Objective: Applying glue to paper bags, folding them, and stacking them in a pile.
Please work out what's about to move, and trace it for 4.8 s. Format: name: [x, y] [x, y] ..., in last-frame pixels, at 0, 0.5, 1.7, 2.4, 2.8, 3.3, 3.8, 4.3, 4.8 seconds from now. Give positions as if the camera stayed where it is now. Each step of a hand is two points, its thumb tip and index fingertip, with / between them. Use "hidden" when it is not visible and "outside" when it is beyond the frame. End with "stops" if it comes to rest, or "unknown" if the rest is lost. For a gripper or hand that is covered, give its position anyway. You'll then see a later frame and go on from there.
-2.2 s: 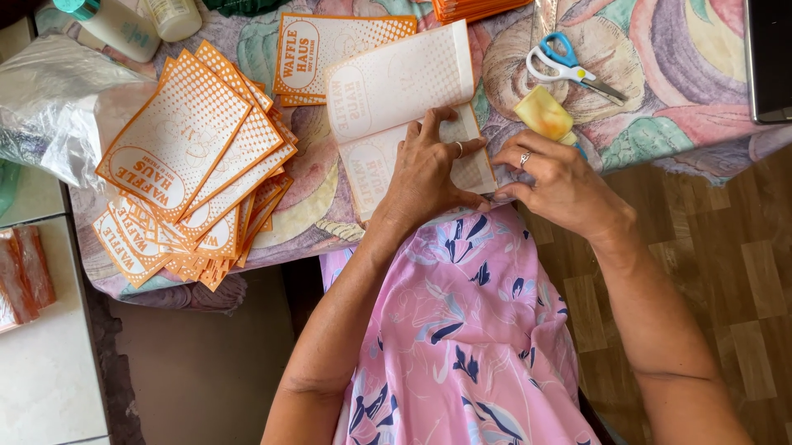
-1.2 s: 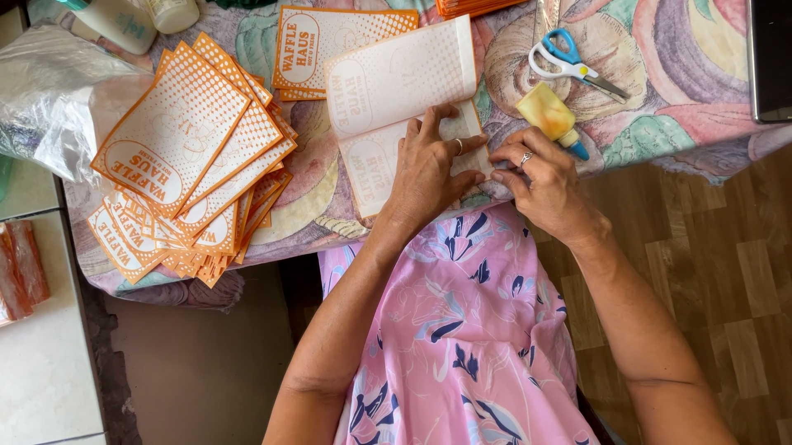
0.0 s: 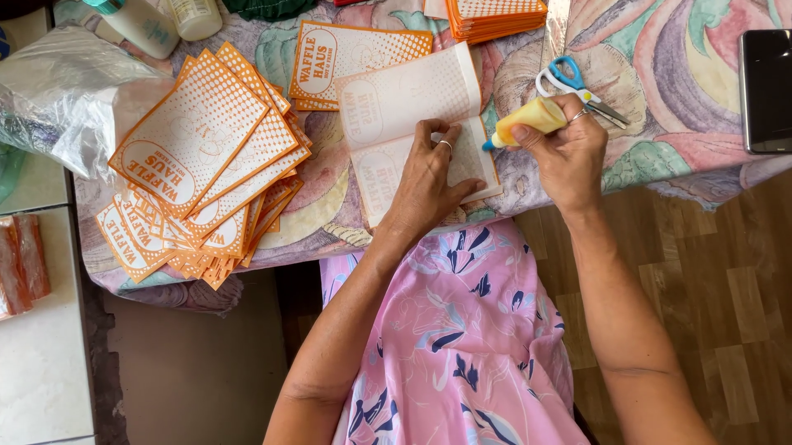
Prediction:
yellow glue bottle with blue tip: [527, 122] [519, 93] [534, 155] [556, 161] [519, 173] [427, 203] [528, 148] [580, 129] [569, 136]
orange and white Waffle Haus paper bag: [415, 135] [412, 135] [415, 134] [416, 135] [414, 136] [411, 141] [409, 142] [427, 143] [427, 170]
left hand: [482, 182]/[457, 127] [494, 203]/[459, 130] [494, 214]/[460, 126] [486, 197]/[458, 127] [452, 203]/[458, 133] [443, 155]/[452, 140] [448, 142]/[458, 130] [442, 149]/[409, 53] [401, 224]/[408, 212]
right hand: [515, 125]/[533, 112] [503, 91]/[527, 93] [513, 154]/[531, 153] [545, 158]/[566, 157] [510, 170]/[529, 169] [423, 199]/[443, 200] [534, 140]/[544, 126] [567, 129]/[609, 83] [520, 168]/[511, 173]

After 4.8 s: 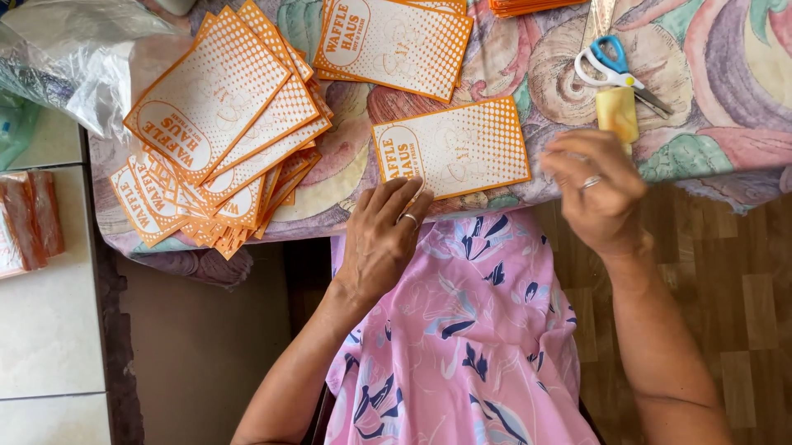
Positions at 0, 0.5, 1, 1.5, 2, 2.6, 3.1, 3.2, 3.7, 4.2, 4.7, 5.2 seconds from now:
left hand: [420, 204]/[429, 192] [415, 199]/[418, 189] [416, 194]/[414, 186] [411, 194]/[411, 191] [406, 195]/[406, 194] [484, 167]/[472, 171] [440, 147]/[428, 104] [415, 141]/[393, 107] [430, 194]/[373, 173] [397, 198]/[397, 192] [414, 185]/[422, 179] [482, 195]/[399, 114]
right hand: [552, 152]/[541, 157] [512, 178]/[503, 178] [510, 177]/[503, 178] [511, 176]/[506, 178] [508, 171]/[506, 159] [512, 184]/[503, 103] [516, 183]/[505, 101] [518, 183]/[507, 101] stops

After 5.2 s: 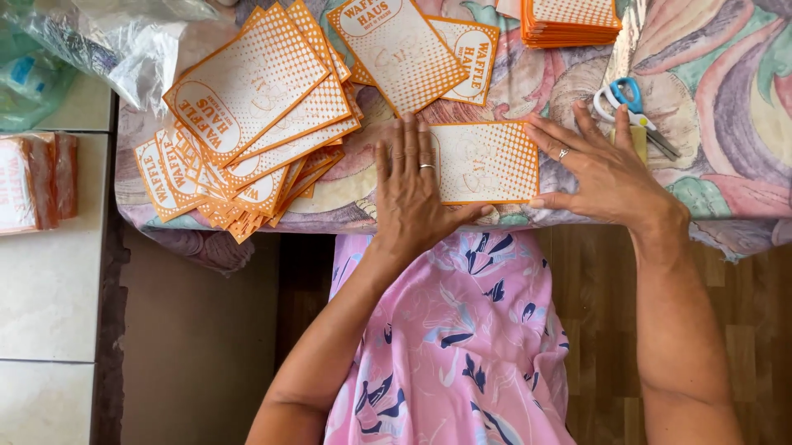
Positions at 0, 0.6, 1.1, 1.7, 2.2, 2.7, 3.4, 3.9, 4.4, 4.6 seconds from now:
yellow glue bottle with blue tip: [639, 143] [639, 143] [756, 172] [620, 166] [639, 170] [647, 170] stops
orange and white Waffle Haus paper bag: [468, 163] [477, 177] [339, 115] [250, 117] stops
orange and white Waffle Haus paper bag: [396, 52] [396, 52] [396, 52] [394, 36] [446, 126] [427, 102] [448, 113] [478, 149] stops
left hand: [494, 211]/[425, 125] [472, 234]/[486, 182] [302, 142]/[292, 141] [404, 103]/[397, 83] [526, 207]/[493, 158] [402, 166]/[449, 103] [457, 120]/[465, 52] [443, 138]/[412, 100] [483, 195]/[476, 163] [485, 195]/[489, 152]
right hand: [535, 206]/[526, 126] [678, 156]/[678, 134] [714, 172]/[750, 154] [613, 166]/[638, 156] [642, 149]/[650, 133] [646, 148]/[651, 136] [650, 149]/[654, 140] stops

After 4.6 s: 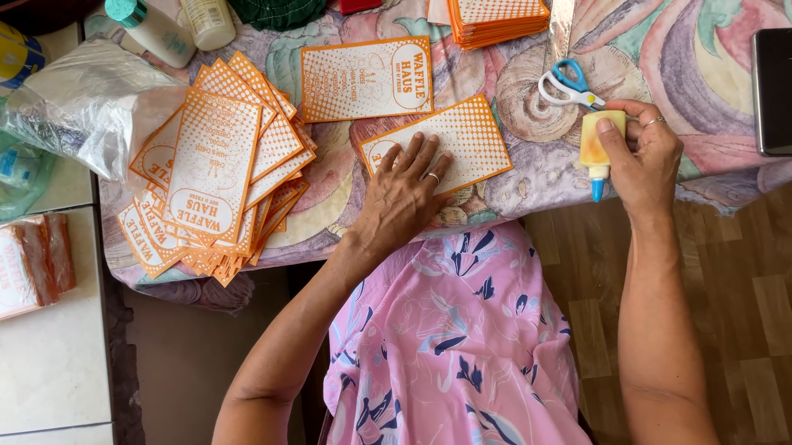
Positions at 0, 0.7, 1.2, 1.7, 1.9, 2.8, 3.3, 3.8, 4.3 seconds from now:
yellow glue bottle with blue tip: [601, 146] [654, 142] [625, 108] [513, 100] [518, 112] [501, 90] [514, 130] [523, 156] [519, 161]
orange and white Waffle Haus paper bag: [436, 153] [418, 143] [420, 139] [408, 131] [407, 127] [409, 136] stops
left hand: [454, 197]/[448, 156] [397, 120]/[400, 114] [450, 172]/[457, 158] [464, 164]/[445, 113] [466, 167]/[445, 118] [472, 175]/[448, 122] [473, 174]/[449, 121] [464, 168]/[449, 124] [439, 163]/[440, 163]
right hand: [605, 122]/[609, 109] [657, 144]/[683, 114] [618, 106]/[654, 86] [515, 94]/[536, 82] [516, 101]/[535, 90] [506, 86]/[520, 81] [512, 122]/[531, 117] [523, 144]/[542, 136] [524, 151]/[545, 142]

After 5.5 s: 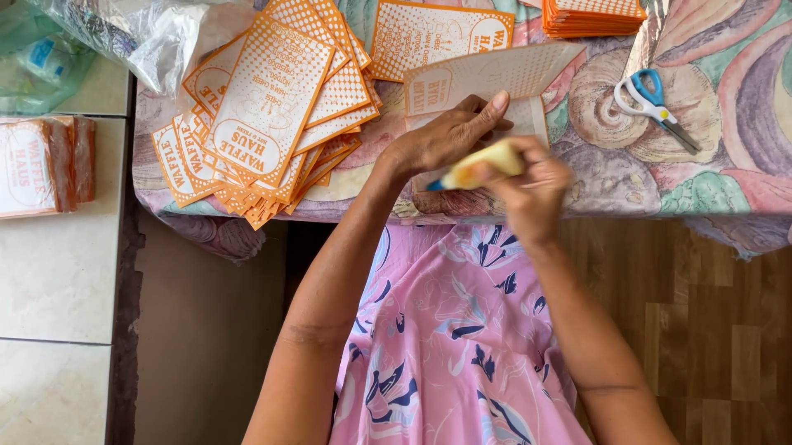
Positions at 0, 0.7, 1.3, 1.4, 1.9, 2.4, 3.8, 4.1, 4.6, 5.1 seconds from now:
yellow glue bottle with blue tip: [481, 167] [649, 158] stops
orange and white Waffle Haus paper bag: [475, 109] [481, 140] [477, 142] [478, 142] [481, 143] [482, 143] [481, 142] [479, 143] [484, 184] [292, 83]
orange and white Waffle Haus paper bag: [442, 38] [442, 38] [442, 38] [442, 38] [442, 38] [442, 38] [442, 38] [442, 38] [442, 38] [459, 70]
left hand: [501, 96]/[518, 129] [444, 197]/[454, 188] [440, 191]/[440, 179] [440, 192]/[440, 178] [423, 180]/[436, 171] [430, 180]/[435, 170] [458, 134]/[453, 99] [406, 154]/[397, 125] [483, 228]/[495, 167] [306, 118]/[284, 65]
right hand: [487, 161]/[506, 151] [610, 150]/[620, 145] [546, 173]/[536, 172] [547, 172]/[536, 171] [559, 169]/[537, 171] [559, 169]/[538, 172] [549, 177]/[535, 100] [547, 178]/[536, 103] [515, 122]/[520, 75] [521, 111]/[508, 108]

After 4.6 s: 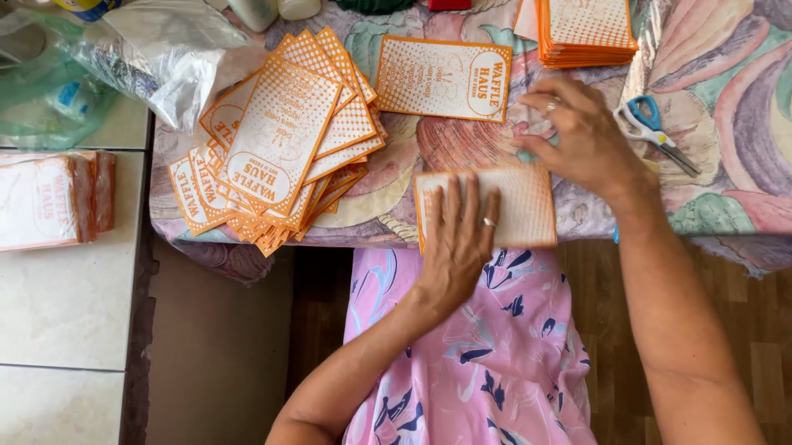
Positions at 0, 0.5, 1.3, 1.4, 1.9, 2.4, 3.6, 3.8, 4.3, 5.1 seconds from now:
yellow glue bottle with blue tip: [638, 195] [638, 195] [638, 195] [651, 182] outside outside outside outside [747, 7] [660, 70]
orange and white Waffle Haus paper bag: [485, 209] [299, 119] [292, 126] stops
orange and white Waffle Haus paper bag: [443, 78] [459, 108] [460, 117] [461, 115] [476, 122] [481, 117] [480, 120] [484, 117] [493, 106] [483, 108]
left hand: [486, 253]/[495, 194] [313, 153]/[292, 106] [442, 153]/[448, 147] [439, 145]/[443, 152] [463, 99]/[449, 115] [485, 145]/[503, 136] [522, 146]/[513, 100] [505, 144]/[505, 133] [511, 66]/[564, 14] [523, 130]/[517, 88]
right hand: [513, 151]/[516, 107] [518, 142]/[506, 139] [622, 188]/[657, 189] [614, 197]/[655, 176] [736, 137]/[755, 125] [638, 108]/[662, 93] [644, 69]/[660, 58] [677, 77]/[676, 71] [637, 108]/[633, 66] [578, 147]/[543, 113]

